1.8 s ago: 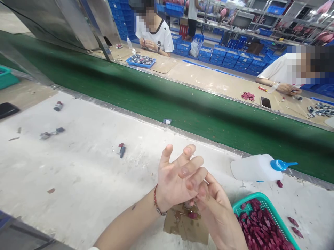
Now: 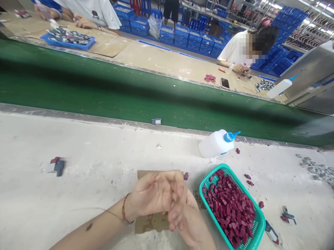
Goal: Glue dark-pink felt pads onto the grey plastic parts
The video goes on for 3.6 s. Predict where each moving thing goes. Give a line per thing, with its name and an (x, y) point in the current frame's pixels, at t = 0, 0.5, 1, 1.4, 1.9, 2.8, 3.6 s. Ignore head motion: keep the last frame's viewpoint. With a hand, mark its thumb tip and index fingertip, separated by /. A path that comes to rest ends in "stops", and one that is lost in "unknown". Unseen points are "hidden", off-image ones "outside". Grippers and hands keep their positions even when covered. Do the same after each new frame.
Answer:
grey plastic part: (157, 122) (157, 122) (176, 124) (181, 125) (164, 148) (139, 176) (139, 177)
dark-pink felt pad: hidden hidden hidden hidden (204, 185) (161, 193) (164, 192)
left hand: (160, 173)/(174, 198) (174, 190)/(187, 208) (175, 135)/(180, 127) (181, 128)/(183, 125) (169, 151)/(169, 146) (152, 181)/(153, 176) (155, 183)/(156, 178)

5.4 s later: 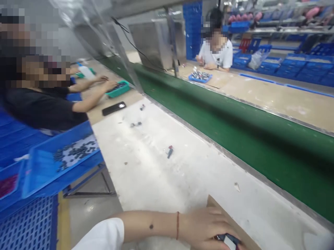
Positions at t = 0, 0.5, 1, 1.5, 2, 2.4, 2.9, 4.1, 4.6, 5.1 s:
grey plastic part: (229, 240) (242, 150) outside stops
left hand: outside/(237, 238) (244, 160)/(244, 150) (246, 181)/(247, 163) (238, 176)/(245, 166) (237, 179)/(248, 169) (242, 184)/(253, 175) (248, 198)/(252, 199) (246, 203)/(249, 203) (246, 198)/(253, 203) (223, 156)/(234, 161)

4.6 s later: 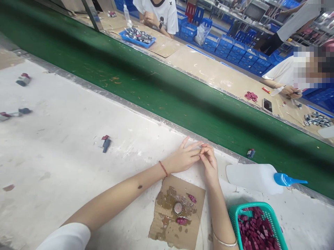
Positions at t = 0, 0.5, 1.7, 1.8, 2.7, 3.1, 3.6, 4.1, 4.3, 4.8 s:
left hand: (197, 158)/(202, 160) (175, 129)/(184, 130) (172, 129)/(174, 140) (172, 128)/(174, 140) (172, 129)/(180, 139) (172, 130)/(179, 140) (169, 130)/(177, 137) stops
right hand: (202, 153)/(200, 154) (186, 157)/(184, 150) (181, 160)/(185, 158) (181, 160)/(185, 158) (182, 159)/(187, 157) (182, 158)/(186, 158) (181, 158)/(185, 157) (180, 159)/(185, 157) (181, 158)/(185, 158) (181, 159)/(186, 159)

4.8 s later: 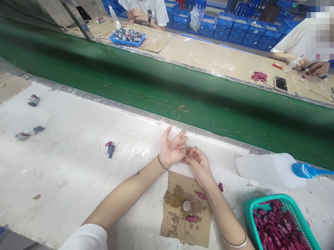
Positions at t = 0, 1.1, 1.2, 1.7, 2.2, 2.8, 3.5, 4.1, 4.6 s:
right hand: (184, 157)/(189, 156) (183, 155)/(189, 156) (183, 155)/(190, 157) (183, 156)/(191, 157) (185, 156)/(192, 157) (188, 157)/(194, 157) (195, 152)/(190, 151) (185, 155)/(183, 156) (184, 154)/(184, 158)

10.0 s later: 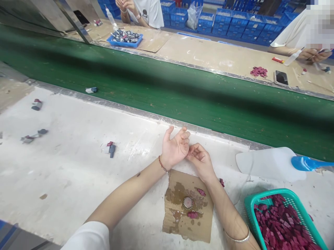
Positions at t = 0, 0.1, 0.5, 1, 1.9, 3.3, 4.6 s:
left hand: (173, 128)/(181, 129) (173, 128)/(181, 129) (170, 125)/(177, 126) (170, 125)/(176, 126) (172, 127)/(180, 129) (169, 124)/(175, 126) (172, 127)/(179, 127)
right hand: (185, 153)/(191, 154) (185, 153)/(191, 154) (185, 151)/(184, 147) (184, 153)/(185, 154) (185, 154)/(187, 155) (187, 151)/(186, 153) (184, 152)/(186, 156)

